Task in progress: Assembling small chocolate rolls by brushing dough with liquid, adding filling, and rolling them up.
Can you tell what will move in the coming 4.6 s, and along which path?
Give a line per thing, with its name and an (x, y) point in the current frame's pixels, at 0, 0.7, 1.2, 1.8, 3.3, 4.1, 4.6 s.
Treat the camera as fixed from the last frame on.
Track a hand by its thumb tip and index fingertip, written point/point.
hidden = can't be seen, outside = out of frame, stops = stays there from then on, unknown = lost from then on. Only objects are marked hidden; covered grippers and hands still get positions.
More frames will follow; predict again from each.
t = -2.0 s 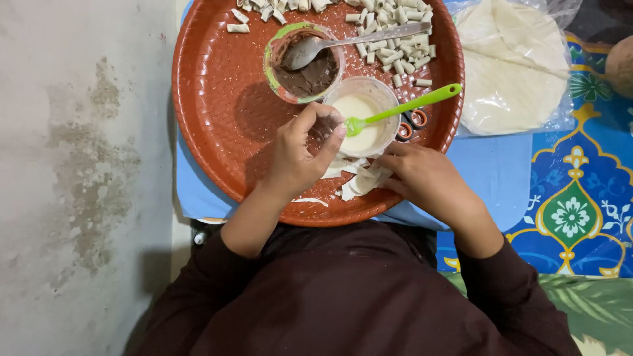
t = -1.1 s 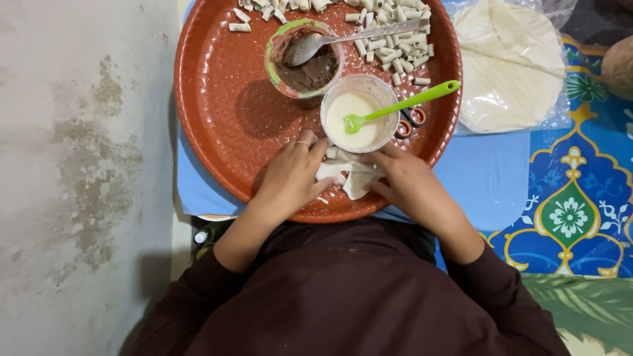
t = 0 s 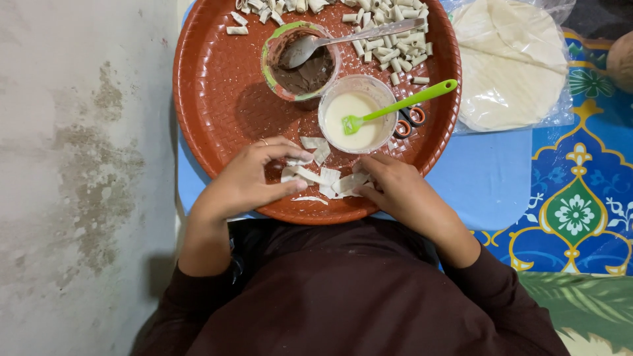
small dough wrapper piece: (299, 161) (290, 144) (308, 123) (299, 116) (316, 118) (374, 191) (371, 176)
bunch of white dough strips: (315, 176) (310, 185) (315, 186) (310, 183) (292, 175) (293, 164) (290, 174)
left hand: (307, 190)/(307, 166) (292, 152)/(284, 146) (304, 180)/(315, 129) (292, 159)/(305, 120) (321, 178)/(313, 121) (340, 192)/(357, 181) (301, 202)/(299, 164)
right hand: (360, 192)/(360, 170) (336, 178)/(318, 163) (349, 171)/(338, 164) (351, 189)/(340, 191) (322, 172)/(320, 160) (377, 174)/(382, 172) (375, 175)/(379, 168)

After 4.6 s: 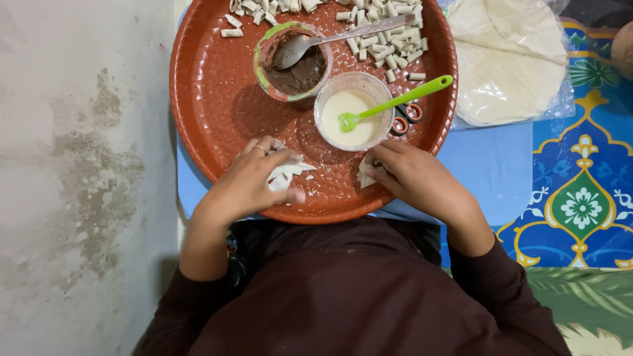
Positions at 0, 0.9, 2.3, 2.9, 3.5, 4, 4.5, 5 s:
metal spoon: (335, 38) (335, 38) (335, 38) (343, 28) (349, 42) (332, 33) (406, 51) (414, 126)
small dough wrapper piece: (366, 174) (380, 151) (355, 122) (334, 127) (332, 125) (333, 124) (341, 124) (343, 130)
bunch of white dough strips: (285, 174) (236, 157) stops
left hand: (298, 202)/(295, 164) (353, 175)/(353, 134) (347, 143)/(358, 132) (339, 133)/(347, 115) (338, 129)/(344, 110) (337, 133)/(342, 108) (334, 135)/(334, 105) (340, 137)/(342, 113)
right hand: (370, 173)/(375, 166) (385, 163)/(388, 135) (415, 85)/(452, 58) (351, 31)/(360, 19) (341, 31)/(360, 24) outside (487, 32)/(488, 43) (479, 118)/(477, 113)

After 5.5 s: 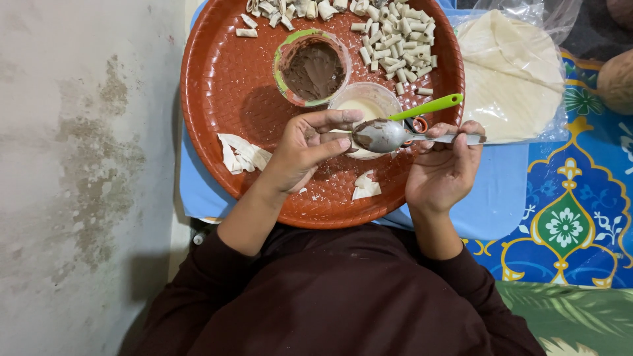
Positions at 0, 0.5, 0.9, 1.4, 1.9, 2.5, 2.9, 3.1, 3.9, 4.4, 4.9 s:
metal spoon: (415, 137) (415, 142) (420, 146) (439, 127) (436, 133) (423, 139) (426, 145) (428, 146) (386, 58) (350, 60) (350, 60)
left hand: (349, 144)/(354, 113) (344, 143)/(352, 115) (340, 144)/(350, 115) (342, 141)/(353, 116) (344, 140)/(356, 117) (340, 141)/(352, 113) (337, 141)/(351, 111) (335, 141)/(350, 112) (337, 142)/(355, 115) (334, 138)/(352, 113) (335, 135)/(345, 112)
right hand: (469, 135)/(470, 127) (467, 140)/(468, 130) (472, 144)/(475, 135) (497, 127)/(490, 132) (497, 127)/(489, 135) (479, 129)/(484, 132) (481, 134)/(489, 139) (482, 134)/(489, 141) (444, 62)/(448, 58) (390, 91)/(425, 37) (362, 139)/(361, 133)

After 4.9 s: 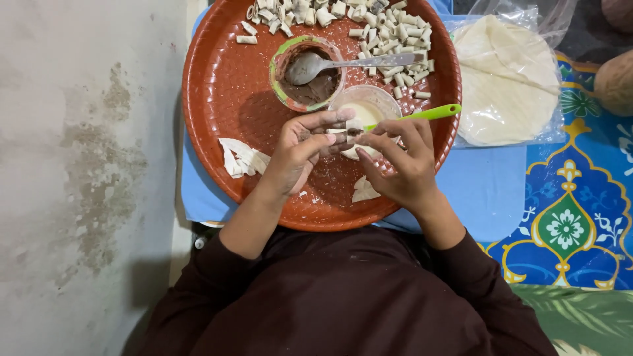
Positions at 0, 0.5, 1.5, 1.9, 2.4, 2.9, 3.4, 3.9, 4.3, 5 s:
left hand: (334, 138)/(344, 115) (338, 141)/(348, 118) (342, 138)/(350, 117) (347, 147)/(357, 126) (347, 148)/(358, 128) (348, 146)/(355, 121) (345, 148)/(350, 112) (347, 150)/(352, 111) (346, 153)/(352, 116) (346, 154)/(352, 118)
right hand: (360, 142)/(359, 135) (368, 133)/(370, 138) (368, 126)/(367, 132) (365, 128)/(366, 135) (368, 128)/(369, 132) (366, 124)/(363, 134) (362, 129)/(361, 136) (366, 129)/(361, 136) stops

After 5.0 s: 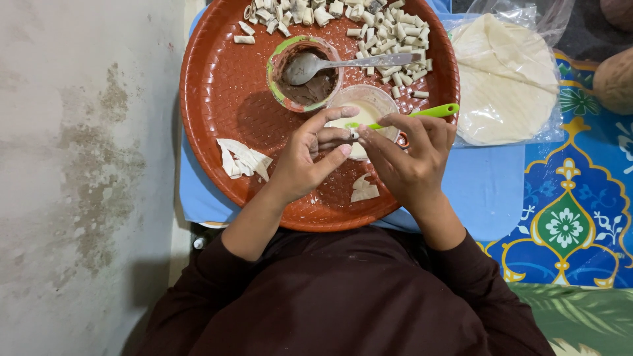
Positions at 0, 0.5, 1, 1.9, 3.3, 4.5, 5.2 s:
green silicone brush: (408, 118) (408, 118) (408, 118) (408, 118) (408, 118) (408, 128) (421, 124)
small dough wrapper piece: (355, 135) (356, 136) (357, 135) (349, 137) (350, 141) (334, 139) (333, 143)
left hand: (346, 154)/(351, 117) (349, 153)/(353, 111) (349, 155)/(353, 114) (350, 147)/(344, 109) (355, 150)/(345, 102) (330, 144)/(335, 125) (329, 145)/(331, 122)
right hand: (367, 130)/(364, 134) (367, 129)/(363, 132) (364, 129)/(363, 136) (352, 147)/(362, 118) (346, 155)/(354, 135) (415, 121)/(409, 121) (455, 113)/(439, 113)

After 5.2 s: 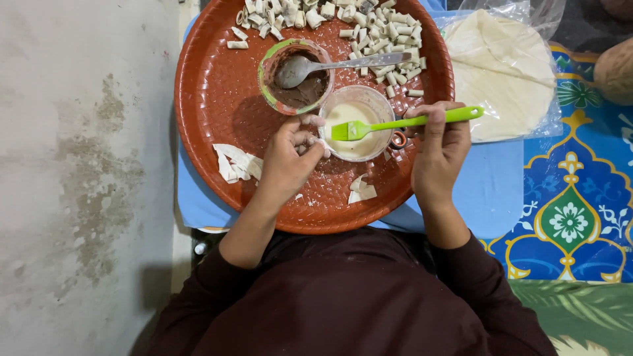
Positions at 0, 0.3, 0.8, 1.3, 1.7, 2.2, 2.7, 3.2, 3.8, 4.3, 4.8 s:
small dough wrapper piece: (324, 144) (325, 145) (323, 144) (328, 136) (345, 136) (346, 141) (346, 146) (348, 144) stops
left hand: (320, 147)/(321, 123) (320, 147)/(322, 125) (321, 147)/(322, 124) (331, 148)/(335, 127) (344, 143)/(343, 116) (348, 153)/(344, 116) (358, 159)/(345, 115) (349, 153)/(342, 114) (348, 150)/(339, 111) (347, 151)/(335, 108) (346, 148)/(334, 105)
right hand: (442, 109)/(427, 110) (432, 108)/(419, 114) (443, 109)/(431, 110) (405, 101)/(444, 71) (340, 159)/(356, 125) (342, 146)/(352, 137) (348, 149)/(352, 143) (347, 154)/(354, 145) (355, 141)/(358, 153) stops

